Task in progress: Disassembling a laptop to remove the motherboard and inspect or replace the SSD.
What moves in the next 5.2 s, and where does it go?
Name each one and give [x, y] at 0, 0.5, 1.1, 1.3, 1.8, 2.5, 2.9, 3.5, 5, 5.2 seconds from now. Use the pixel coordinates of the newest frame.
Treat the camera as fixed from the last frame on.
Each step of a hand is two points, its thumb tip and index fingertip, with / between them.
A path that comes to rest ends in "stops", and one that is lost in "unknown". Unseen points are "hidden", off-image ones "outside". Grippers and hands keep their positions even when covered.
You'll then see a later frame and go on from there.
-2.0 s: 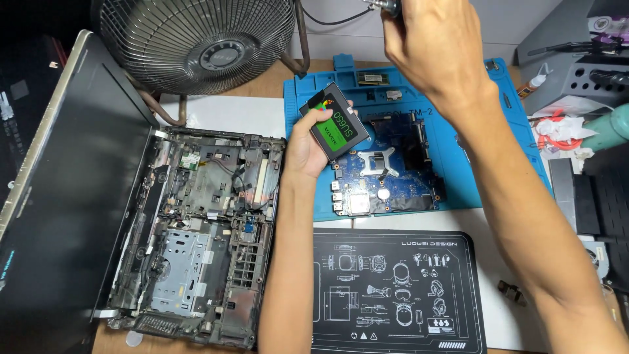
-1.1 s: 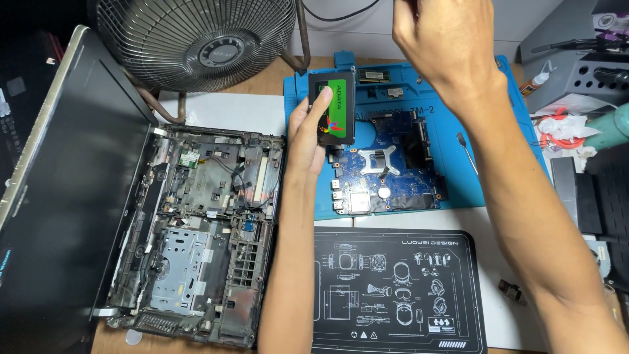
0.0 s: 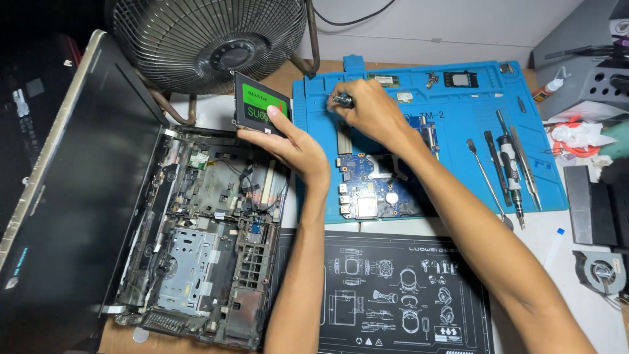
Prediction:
black ADATA SSD with green label: [262, 106] [243, 116] [321, 98] [399, 134] [421, 186] [379, 169] [395, 182] [394, 181] [372, 187] [371, 203]
black precision screwdriver: [342, 100] [318, 100] [394, 112] [460, 167] [458, 223] [446, 175] [429, 194] [436, 198] [455, 193] [451, 191]
left hand: [281, 118]/[242, 124] [264, 122]/[228, 135] [322, 101]/[317, 78] [397, 133]/[420, 128] [436, 190]/[440, 186] [391, 166]/[395, 166] [407, 179]/[411, 179] [404, 178]/[406, 183] [374, 171]/[362, 148] [389, 177]/[373, 166]
right hand: [336, 108]/[334, 105] [320, 104]/[317, 102] [373, 108]/[372, 106] [431, 145]/[430, 140] [435, 192]/[429, 188] [450, 183]/[446, 152] [418, 198]/[423, 185] [423, 198]/[425, 187] [440, 188]/[443, 176] [440, 189]/[441, 179]

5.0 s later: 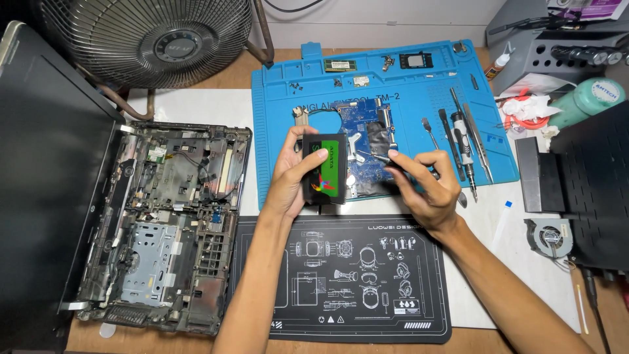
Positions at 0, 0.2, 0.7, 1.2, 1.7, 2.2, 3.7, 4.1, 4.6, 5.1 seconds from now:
black ADATA SSD with green label: [324, 169] [321, 184] [323, 188] stops
black precision screwdriver: [407, 171] [403, 169] [399, 173] [390, 176] stops
left hand: [324, 153]/[313, 132] [335, 158]/[321, 148] [341, 164]/[322, 151] [338, 167]/[319, 153] [338, 170]/[322, 156] [339, 169]/[323, 155] [344, 171]/[326, 157] stops
right hand: [394, 167]/[394, 155] [393, 168]/[391, 158] [388, 173]/[383, 165] [379, 182]/[384, 170] [384, 176]/[385, 176] [377, 182]/[382, 169] [379, 188]/[384, 171] [377, 187]/[382, 169] stops

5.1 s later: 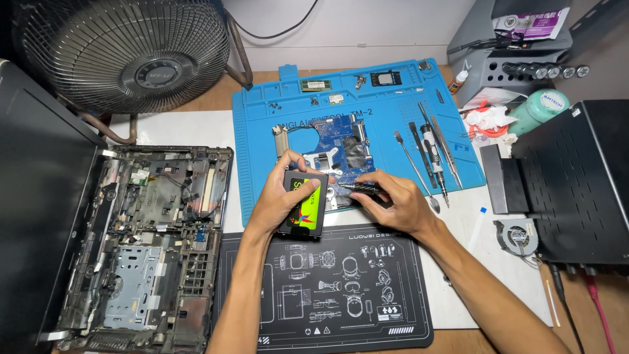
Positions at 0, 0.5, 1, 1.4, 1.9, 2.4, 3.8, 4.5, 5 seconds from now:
black ADATA SSD with green label: [302, 204] [301, 201] [305, 199] [310, 201] [306, 197] [305, 201] [307, 202] [296, 185] [287, 183]
black precision screwdriver: [369, 189] [367, 187] [370, 183] [375, 182] [372, 176] [372, 185] [374, 187] [385, 182] [385, 183]
left hand: [321, 183]/[305, 169] [319, 181]/[304, 168] [320, 177]/[305, 163] [328, 179]/[314, 165] [321, 175]/[305, 162] [320, 180]/[307, 166] [324, 180]/[311, 166] [296, 160]/[287, 152] [282, 173]/[283, 145]
right hand: [353, 194]/[354, 180] [354, 190]/[354, 181] [357, 185]/[358, 176] [364, 184]/[365, 175] [358, 180]/[358, 167] [360, 190]/[357, 178] [359, 190]/[360, 179] [373, 188]/[377, 176] [371, 186]/[382, 175]

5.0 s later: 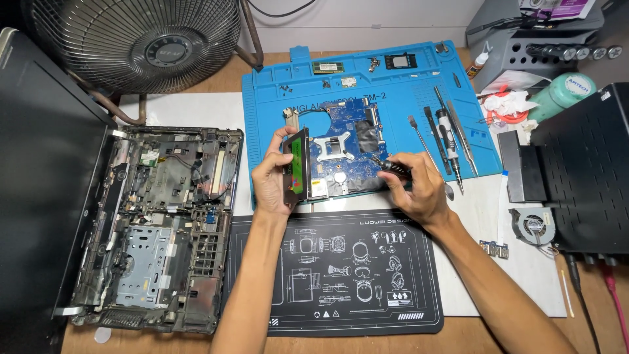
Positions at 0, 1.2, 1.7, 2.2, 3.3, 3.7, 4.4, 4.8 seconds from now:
black ADATA SSD with green label: [296, 167] [286, 154] [307, 148] [314, 146] [333, 153] [332, 154] [294, 163] [314, 161]
left hand: [292, 157]/[293, 129] [248, 132]/[320, 117] [276, 132]/[318, 119] [298, 137]/[314, 120] [330, 156]/[324, 137] [328, 156]/[321, 139] [266, 138]/[311, 123] [293, 132]/[327, 133]
right hand: [381, 172]/[393, 161] [392, 174]/[391, 162] [385, 182]/[392, 172] [383, 169]/[391, 159] [389, 173]/[393, 168] [392, 174]/[395, 174] stops

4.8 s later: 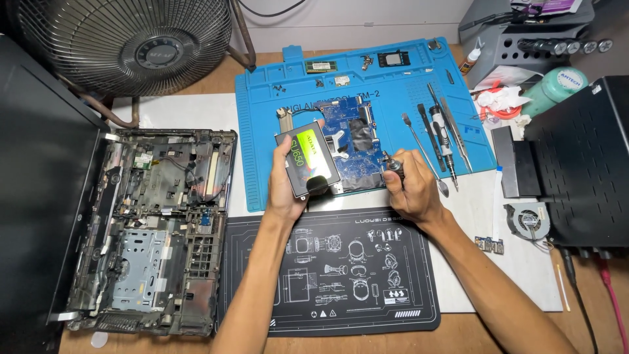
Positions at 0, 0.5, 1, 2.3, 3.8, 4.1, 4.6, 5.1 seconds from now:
black ADATA SSD with green label: [308, 160] [331, 142] [347, 147] [483, 114] stops
black precision screwdriver: [395, 167] [389, 169] [385, 169] [503, 121] [397, 122] [390, 123] [389, 127] [389, 131]
left hand: [286, 132]/[321, 132] [339, 157]/[337, 135] [340, 175]/[340, 152] [437, 125]/[444, 110] [281, 118]/[289, 105] [279, 107]/[283, 96] [292, 101]/[298, 98] [319, 108]/[326, 108]
right hand: [387, 173]/[391, 176] [356, 187]/[382, 173] [353, 179]/[380, 167] [465, 132]/[499, 126] [387, 126]/[390, 123] [382, 129]/[387, 123] [380, 135]/[385, 123] [379, 135]/[385, 123]

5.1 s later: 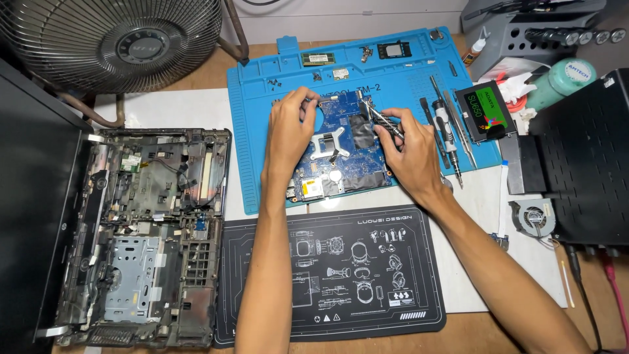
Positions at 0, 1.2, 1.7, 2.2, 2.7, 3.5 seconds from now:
left hand: [314, 102]/[321, 102] [326, 107]/[330, 108] [239, 49]/[253, 76] [243, 69]/[262, 88] [245, 94]/[255, 98] [240, 153]/[279, 149]
right hand: [377, 131]/[384, 117] [377, 129]/[384, 123] [380, 125]/[386, 119] [379, 125]/[385, 120] [379, 126]/[385, 121] [392, 120]/[392, 127]

